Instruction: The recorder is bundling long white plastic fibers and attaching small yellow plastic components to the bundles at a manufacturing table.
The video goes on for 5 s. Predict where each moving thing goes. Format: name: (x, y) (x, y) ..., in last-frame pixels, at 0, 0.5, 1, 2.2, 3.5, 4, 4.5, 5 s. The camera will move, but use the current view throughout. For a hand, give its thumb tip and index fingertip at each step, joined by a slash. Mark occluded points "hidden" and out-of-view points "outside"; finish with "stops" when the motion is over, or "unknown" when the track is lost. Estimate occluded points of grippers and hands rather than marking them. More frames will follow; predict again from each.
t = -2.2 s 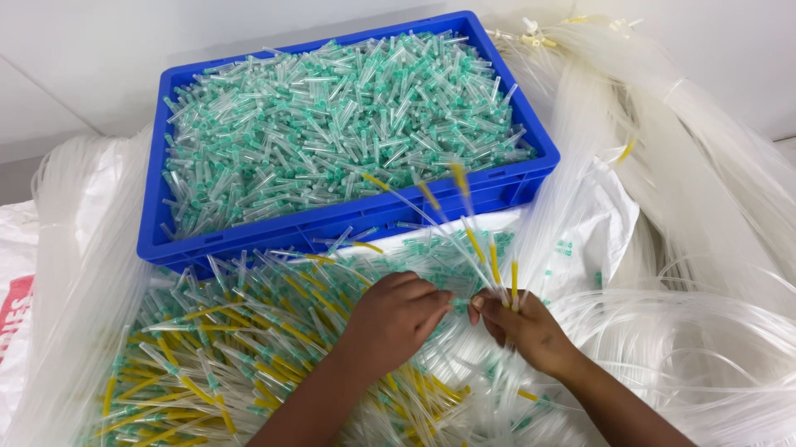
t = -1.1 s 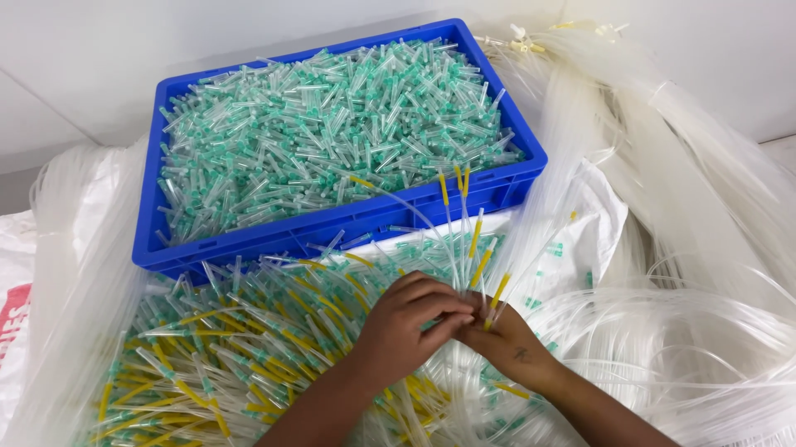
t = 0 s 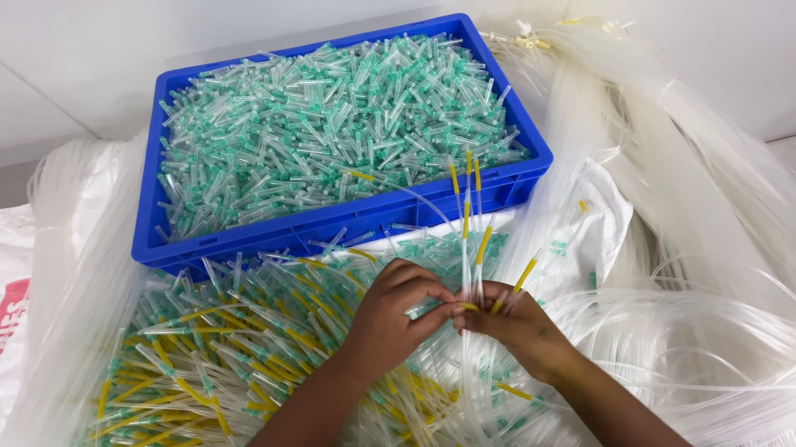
bunch of clear tubes with yellow tips: (479, 283) (489, 276) (489, 271) (471, 269) (503, 275) (492, 281) (484, 284) (455, 298)
clear capped needle with green hub: hidden (422, 301) (444, 292) hidden hidden hidden hidden hidden
left hand: (454, 311)/(444, 298) (428, 312)/(419, 305) (440, 304)/(441, 288) (457, 320)/(454, 303) (420, 296)/(402, 309) (421, 275)/(434, 263) (430, 326)/(452, 305) (432, 336)/(438, 322)
right hand: (460, 319)/(454, 311) (477, 302)/(468, 298) (477, 290)/(474, 302) (474, 308)/(455, 291) (488, 281)/(460, 286) (472, 297)/(456, 323) (471, 321)/(461, 330) (462, 336)/(452, 340)

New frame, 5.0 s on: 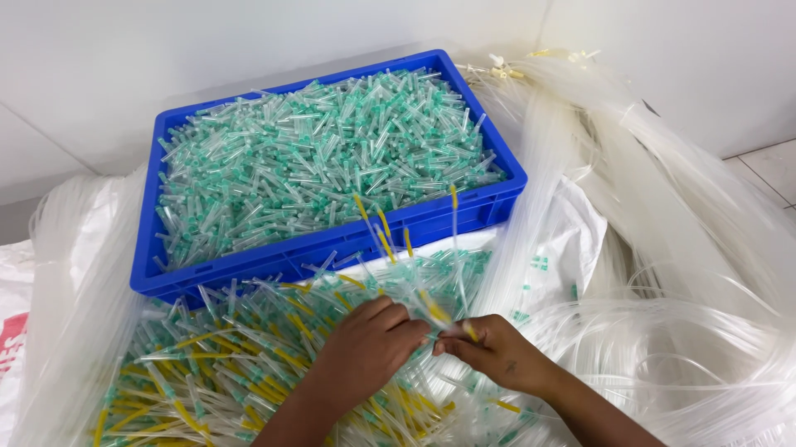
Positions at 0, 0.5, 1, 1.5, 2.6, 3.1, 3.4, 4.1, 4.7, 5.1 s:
bunch of clear tubes with yellow tips: (440, 310) (476, 294) (451, 316) (446, 297) (484, 295) (506, 279) (516, 278) (479, 299) (483, 294) (485, 295)
clear capped needle with green hub: hidden hidden hidden hidden hidden hidden hidden hidden (422, 319) (412, 286)
left hand: (418, 346)/(423, 333) (367, 310)/(357, 300) (406, 274)/(428, 269) (446, 307)/(451, 302) (459, 337)/(450, 347) (443, 356)/(434, 343) (437, 358)/(430, 328) (472, 346)/(469, 313) (417, 325)/(425, 314) (415, 296)/(414, 278)
right hand: (447, 347)/(439, 352) (463, 318)/(448, 330) (445, 337)/(422, 350) (459, 321)/(443, 308) (497, 287)/(478, 286) (512, 277)/(496, 272) (514, 273)/(499, 271) (469, 321)/(453, 313) (462, 310)/(453, 315) (462, 314)/(453, 310)

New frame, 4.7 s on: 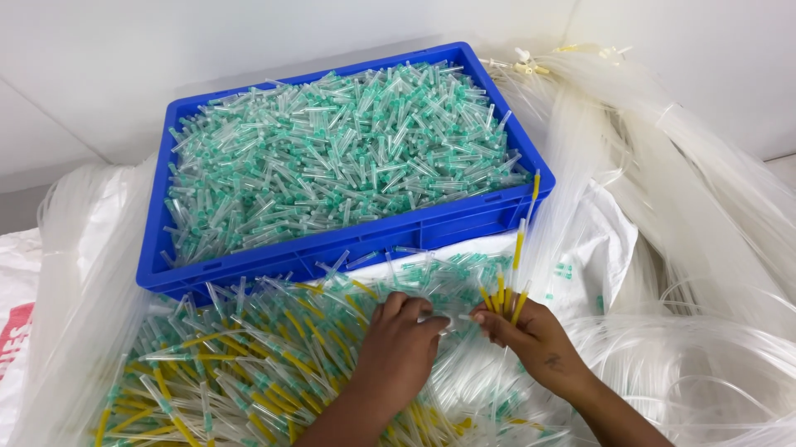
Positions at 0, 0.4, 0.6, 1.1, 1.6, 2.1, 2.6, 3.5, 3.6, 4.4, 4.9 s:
bunch of clear tubes with yellow tips: (506, 300) (509, 302) (511, 301) (516, 301) (521, 313) (498, 316) (523, 295) (516, 300) (517, 304) (507, 314) (499, 317)
clear capped needle with green hub: (442, 325) (433, 290) (441, 303) (444, 308) (464, 322) hidden hidden hidden hidden hidden hidden
clear capped needle with green hub: hidden hidden hidden hidden hidden hidden hidden (460, 311) (461, 314) (389, 275) (389, 275)
left hand: (437, 332)/(445, 320) (437, 302)/(435, 283) (443, 309)/(440, 302) (444, 312)/(433, 303) (458, 327)/(456, 328) (453, 317)/(450, 289) (439, 323)/(450, 298) (451, 322)/(454, 307) (454, 324)/(449, 313) (459, 319)/(458, 306) (465, 333)/(464, 313)
right hand: (484, 317)/(473, 321) (484, 321)/(474, 316) (483, 321)/(474, 317) (489, 318)/(482, 316) (493, 327)/(490, 321) (476, 335)/(478, 348) (494, 305)/(485, 298) (491, 315)/(483, 308) (491, 318)/(482, 313) (479, 330)/(468, 326) (474, 334)/(473, 345)

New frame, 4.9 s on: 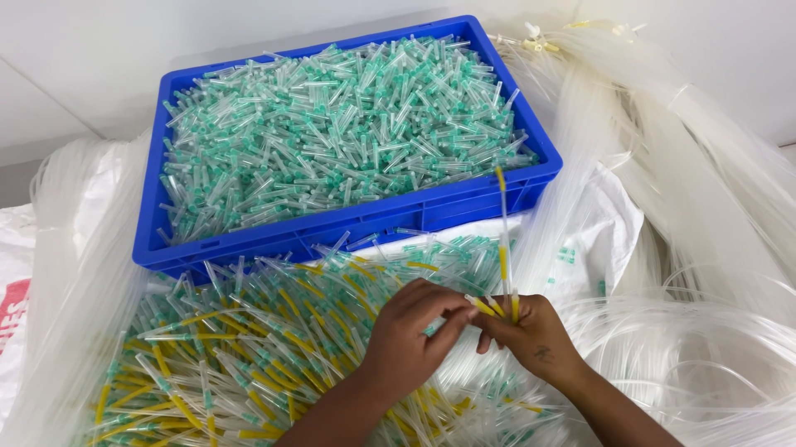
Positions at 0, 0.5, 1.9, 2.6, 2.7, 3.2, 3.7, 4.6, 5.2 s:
bunch of clear tubes with yellow tips: (504, 303) (530, 286) (522, 290) (527, 288) (507, 293) (512, 309) (520, 293) (514, 297) (521, 296)
clear capped needle with green hub: hidden hidden (448, 292) (386, 251) (389, 249) (401, 237) stops
left hand: (470, 319)/(470, 298) (431, 288)/(436, 274) (453, 300)/(452, 288) (398, 268)/(383, 264) (409, 272)/(388, 247) (459, 309)/(456, 287) (444, 308)/(443, 297) (445, 300)/(446, 274) (450, 305)/(451, 297)
right hand: (478, 319)/(476, 331) (496, 294)/(486, 279) (489, 299)/(475, 299) (489, 294)/(471, 284) (477, 304)/(462, 296) (474, 320)/(464, 296) (485, 304)/(472, 290) (481, 309)/(469, 301) (485, 309)/(471, 298)

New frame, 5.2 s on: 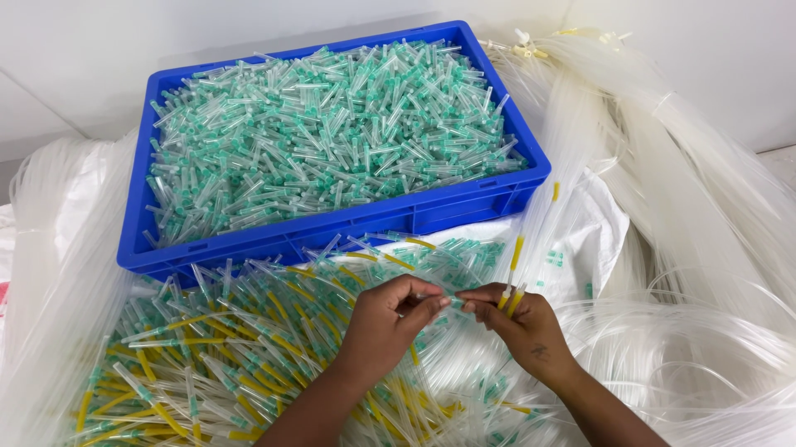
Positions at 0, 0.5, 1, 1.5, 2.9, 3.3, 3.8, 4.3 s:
bunch of clear tubes with yellow tips: (510, 296) (498, 305) (497, 312) (514, 293) (500, 311) (484, 322) (450, 328) (471, 306)
clear capped needle with green hub: (445, 299) (379, 262) (363, 251) stops
left hand: (440, 304)/(441, 296) (407, 277)/(393, 268) (453, 311)/(450, 294) (429, 275)/(433, 264) (422, 326)/(427, 310) (424, 328)/(407, 343) (443, 342)/(443, 307) (425, 328)/(436, 309)
right hand: (474, 308)/(461, 298) (465, 313)/(446, 302) (464, 326)/(453, 296) (482, 293)/(467, 273) (459, 325)/(445, 317) (447, 338)/(434, 327) (440, 336)/(437, 354) (470, 305)/(444, 287)

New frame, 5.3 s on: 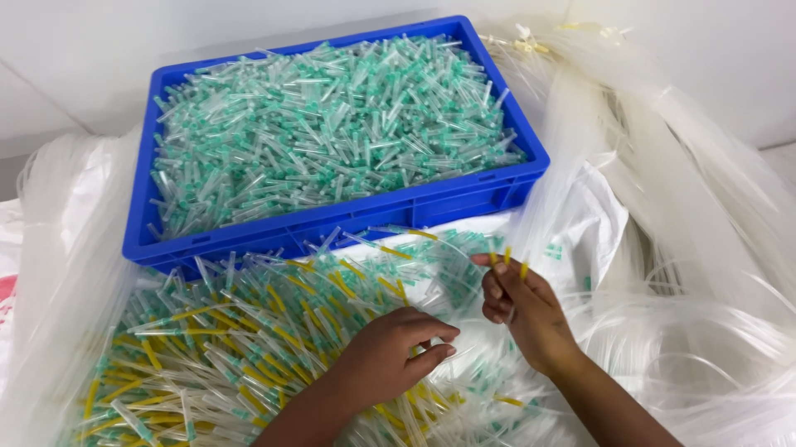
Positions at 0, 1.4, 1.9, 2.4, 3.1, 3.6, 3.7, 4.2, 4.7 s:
bunch of clear tubes with yellow tips: (506, 264) (469, 295) (460, 303) (455, 333) (456, 325) (467, 317) (468, 319) (467, 331) hidden
clear capped needle with green hub: hidden (373, 259) (421, 303) (410, 312) (423, 308) (439, 306) (440, 308) hidden hidden
left hand: (450, 356)/(454, 338) (389, 276)/(389, 275) (414, 315)/(421, 294) (415, 322)/(424, 314) (426, 318)/(432, 290) (426, 319)/(432, 297) (428, 321)/(434, 300) (417, 306)/(405, 312) (444, 345)/(456, 326)
right hand: (504, 265)/(477, 263) (461, 299)/(452, 318) (455, 309)/(451, 329) (462, 336)/(447, 322) (458, 332)/(450, 314) (464, 319)/(454, 307) (463, 321)/(456, 311) (458, 332)/(431, 307) (454, 338)/(437, 318)

